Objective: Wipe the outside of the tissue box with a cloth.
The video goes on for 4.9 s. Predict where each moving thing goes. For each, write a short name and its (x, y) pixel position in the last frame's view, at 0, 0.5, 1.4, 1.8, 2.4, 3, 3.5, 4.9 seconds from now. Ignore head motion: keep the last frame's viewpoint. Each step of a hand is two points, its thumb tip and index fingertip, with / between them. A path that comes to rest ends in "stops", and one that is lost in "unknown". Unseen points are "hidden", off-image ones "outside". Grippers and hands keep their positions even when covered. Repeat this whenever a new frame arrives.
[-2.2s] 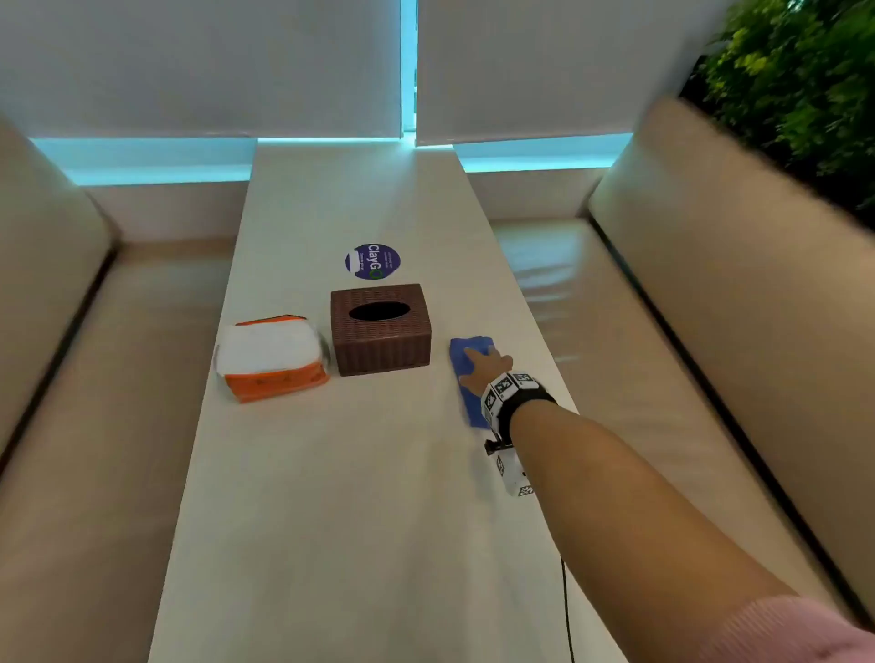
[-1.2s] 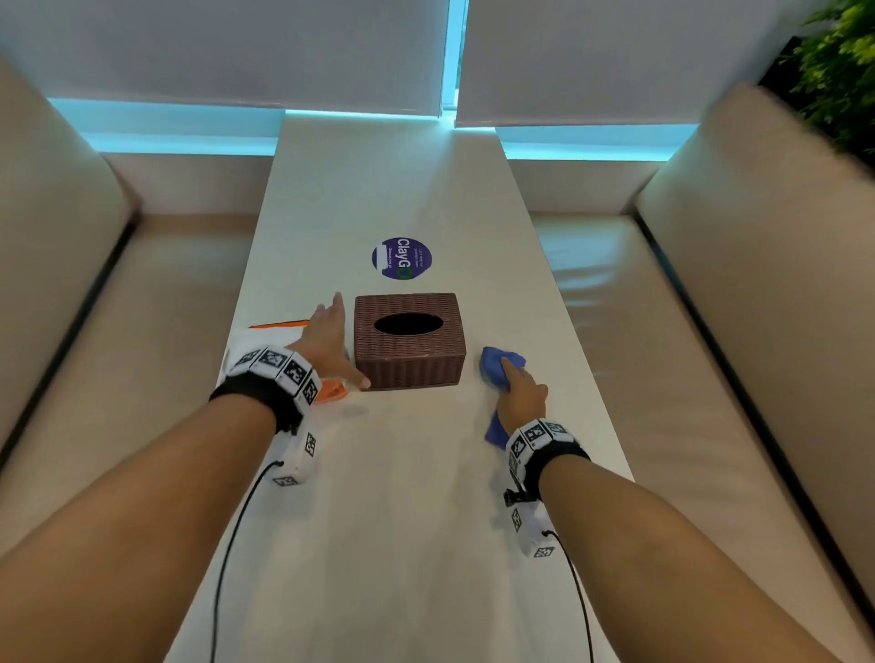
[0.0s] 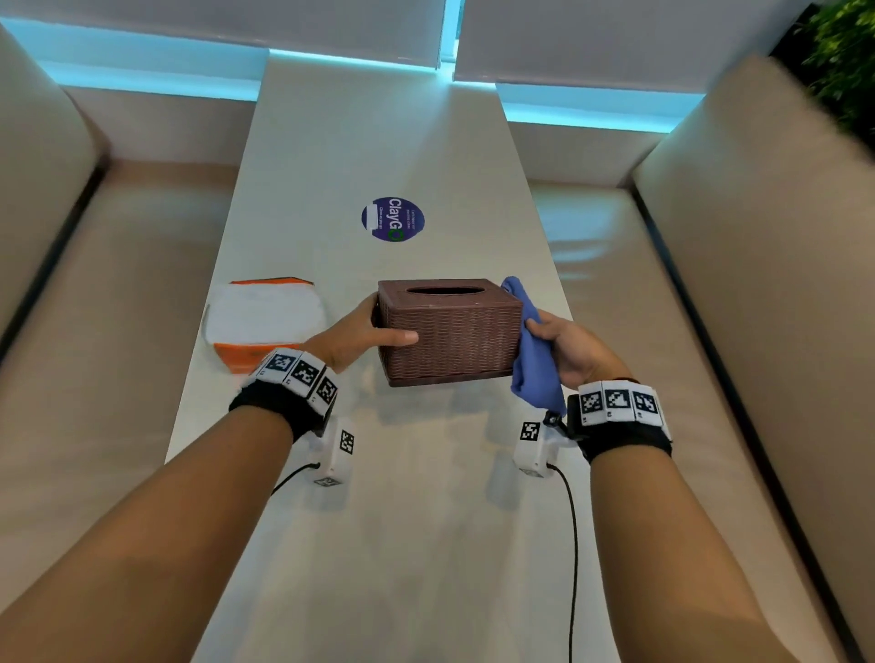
brown woven tissue box: (448, 329) (421, 380) (410, 370) (411, 362) (413, 362) (429, 359) (430, 361) (433, 366)
blue cloth: (532, 351) (518, 392) (466, 370) (451, 349) (486, 358) (456, 385) (467, 392) (416, 352)
left hand: (424, 341)/(424, 299) (391, 381)/(397, 350) (381, 354)/(391, 351) (388, 337)/(393, 349) (395, 334)/(388, 346) (407, 323)/(379, 348) (408, 326)/(392, 350) (399, 345)/(401, 348)
right hand: (523, 320)/(502, 310) (511, 366)/(495, 342) (455, 325)/(435, 321) (411, 334)/(394, 314) (471, 354)/(471, 314) (450, 421)/(436, 353) (464, 410)/(440, 351) (410, 361)/(405, 299)

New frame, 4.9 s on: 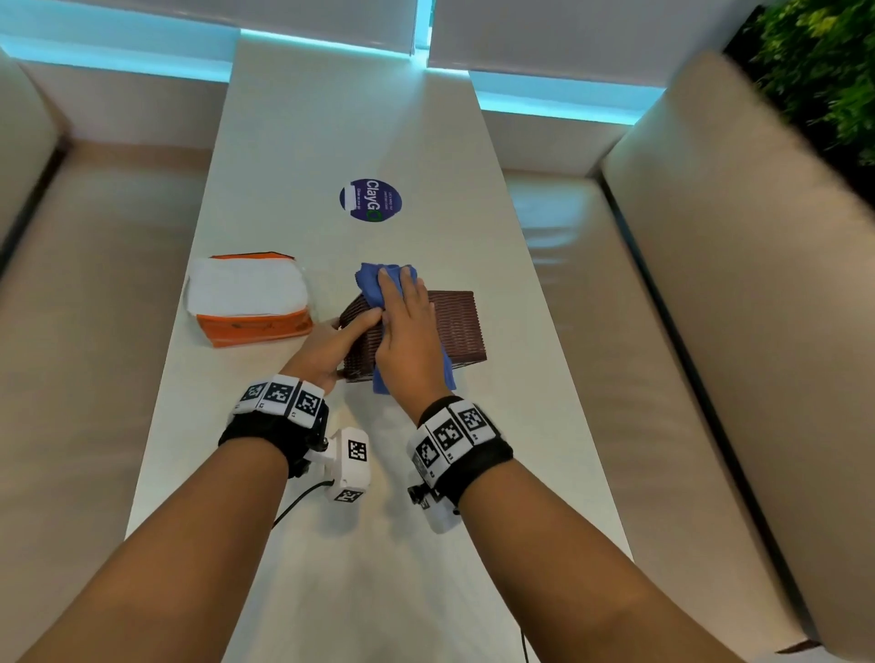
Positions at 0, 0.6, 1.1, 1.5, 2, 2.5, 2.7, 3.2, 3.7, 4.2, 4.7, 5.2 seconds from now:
brown woven tissue box: (413, 332) (410, 336) (380, 314) (407, 330) (397, 332) (396, 332) (400, 329) (403, 328) (408, 328) stops
blue cloth: (396, 317) (407, 325) (491, 327) (474, 338) (436, 310) (416, 300) (443, 315) (442, 346) (475, 360) (410, 302) (429, 303) (427, 307)
left hand: (381, 311)/(382, 315) (372, 319)/(374, 321) (325, 291)/(353, 302) (364, 314)/(386, 325) (387, 303)/(397, 322) (386, 295)/(388, 311) (403, 281)/(381, 309) (394, 279)/(377, 308) (399, 281)/(379, 308) (399, 290)/(381, 305) (366, 276)/(380, 304) (405, 277)/(393, 301)
right hand: (391, 326)/(386, 266) (419, 342)/(405, 278) (501, 298)/(493, 280) (479, 298)/(472, 277) (438, 304)/(420, 269) (419, 293)/(397, 260) (457, 286)/(450, 252) (470, 372)/(434, 328) (493, 350)/(467, 308) (411, 278)/(413, 246) (432, 277)/(443, 254) (425, 277)/(447, 255)

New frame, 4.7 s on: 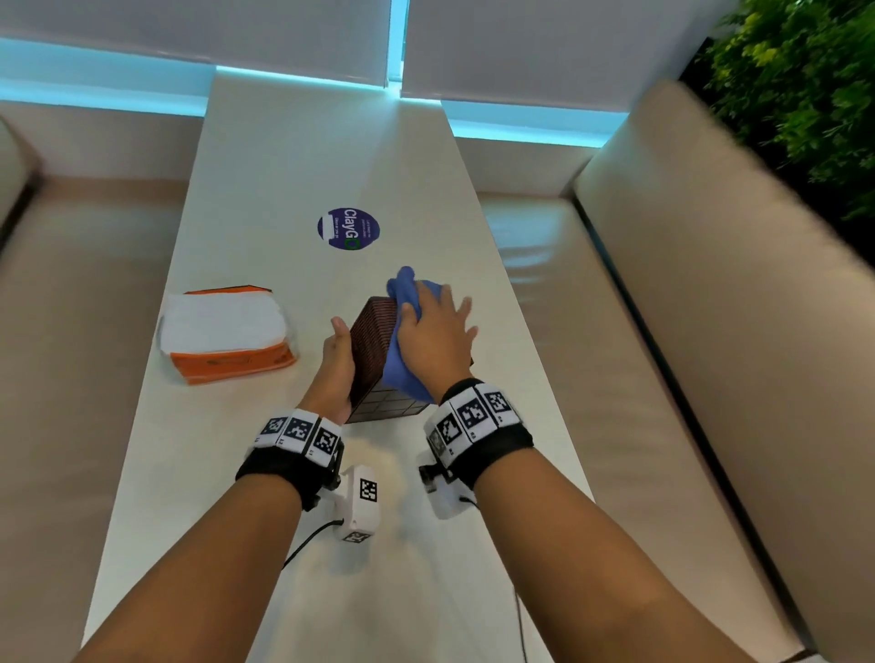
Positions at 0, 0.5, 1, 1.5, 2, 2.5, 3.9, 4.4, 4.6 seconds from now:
brown woven tissue box: (396, 358) (392, 358) (400, 360) (373, 367) (387, 375) (387, 374) (394, 354) (396, 359) (397, 361)
blue cloth: (407, 332) (406, 336) (463, 349) (442, 340) (369, 355) (362, 354) (464, 375) (429, 346) (397, 341)
left hand: (343, 308)/(360, 333) (382, 308)/(373, 330) (383, 309)/(402, 331) (320, 332)/(349, 348) (351, 343)/(365, 355) (351, 346)/(366, 355) (344, 339)/(372, 339) (393, 325)/(353, 342) (383, 336)/(375, 343)
right hand: (409, 307)/(419, 282) (403, 307)/(424, 283) (462, 309)/(451, 323) (447, 306)/(424, 319) (375, 335)/(387, 309) (367, 347)/(373, 305) (469, 331)/(461, 318) (429, 334)/(444, 298) (398, 340)/(396, 299)

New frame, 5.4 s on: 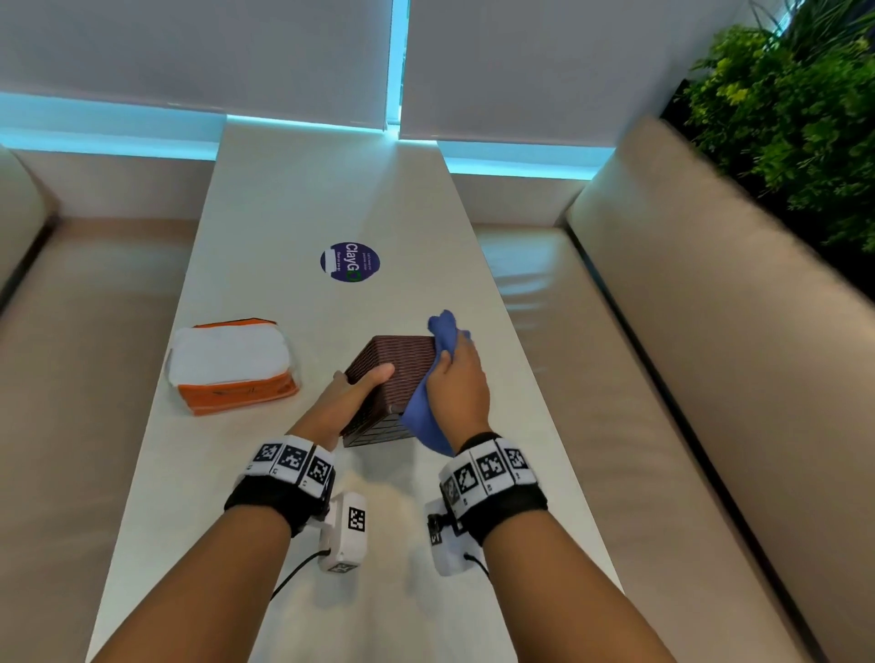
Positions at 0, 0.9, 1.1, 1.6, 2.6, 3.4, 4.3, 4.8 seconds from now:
brown woven tissue box: (394, 388) (403, 389) (405, 394) (423, 407) (399, 398) stops
blue cloth: (433, 383) (459, 392) (467, 408) (503, 407) (477, 386) (433, 387) (421, 389) (439, 383)
left hand: (391, 361)/(369, 371) (400, 362)/(358, 372) (400, 374)/(357, 374) (392, 397)/(358, 369) (394, 433)/(333, 340) (393, 431)/(373, 333) (384, 437)/(370, 344) (382, 439)/(364, 346)
right hand: (444, 353)/(447, 331) (470, 355)/(459, 355) (461, 348)/(445, 369) (494, 352)/(467, 370) (460, 344)/(455, 340) (428, 358)/(430, 342) (412, 352)/(426, 328) (443, 359)/(457, 347)

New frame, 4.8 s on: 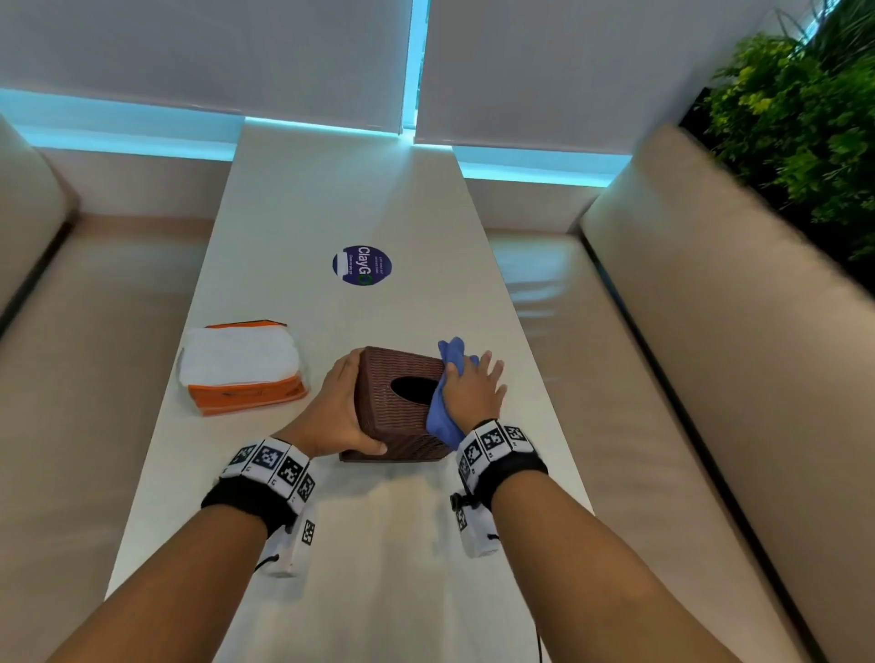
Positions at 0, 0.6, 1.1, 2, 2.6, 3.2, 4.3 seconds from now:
brown woven tissue box: (402, 403) (400, 407) (409, 409) (395, 399) (389, 394) (404, 364) (401, 389)
blue cloth: (448, 391) (437, 394) (370, 399) (451, 424) (460, 401) (489, 384) (479, 416)
left hand: (390, 447)/(375, 351) (387, 452)/(375, 356) (393, 420)/(383, 367) (380, 441)/(366, 356) (356, 382)/(367, 378) (360, 326)/(379, 324) (370, 446)/(339, 336)
right hand: (453, 367)/(468, 354) (439, 366)/(439, 342) (367, 370)/(367, 337) (451, 402)/(446, 370) (448, 353)/(440, 348) (456, 336)/(437, 340) (458, 367)/(445, 353)

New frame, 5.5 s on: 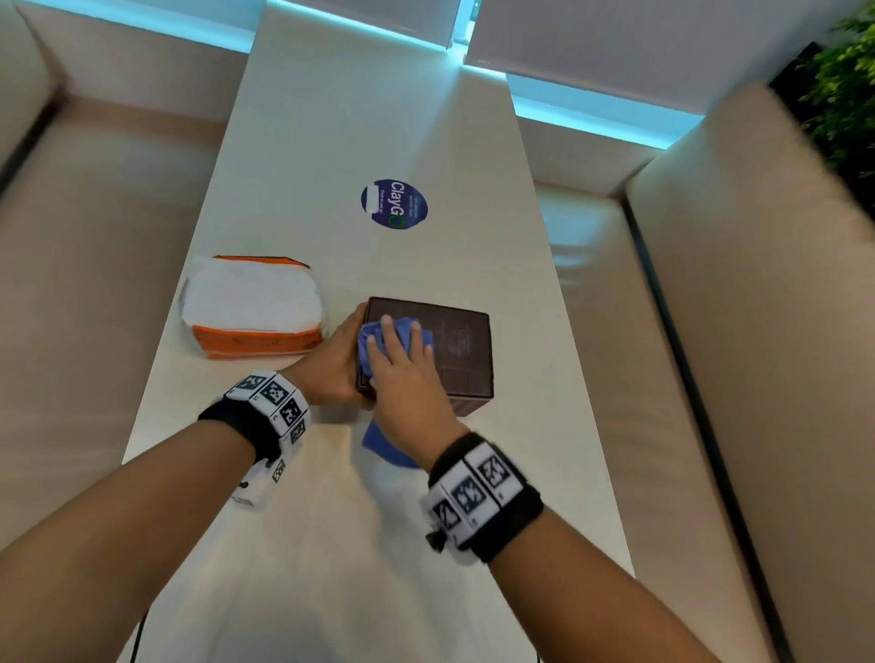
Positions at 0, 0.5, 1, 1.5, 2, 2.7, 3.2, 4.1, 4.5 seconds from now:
brown woven tissue box: (428, 355) (427, 355) (422, 355) (421, 355) (423, 355) (422, 350) (427, 336) (427, 325) (424, 311)
blue cloth: (392, 379) (443, 393) (457, 345) (436, 342) (407, 345) (470, 338) (422, 332) (527, 394) (519, 389)
left hand: (391, 400)/(390, 309) (408, 406)/(394, 308) (392, 407)/(376, 303) (393, 406)/(381, 306) (393, 400)/(384, 301) (394, 396)/(390, 308) (400, 386)/(395, 291) (394, 373)/(388, 279) (390, 357)/(387, 267)
right hand: (389, 382)/(375, 325) (421, 386)/(422, 350) (431, 315)/(452, 275) (426, 321)/(436, 282) (400, 331)/(387, 294) (469, 322)/(464, 288) (428, 335)/(409, 286) (518, 373)/(527, 341) (489, 374)/(496, 376)

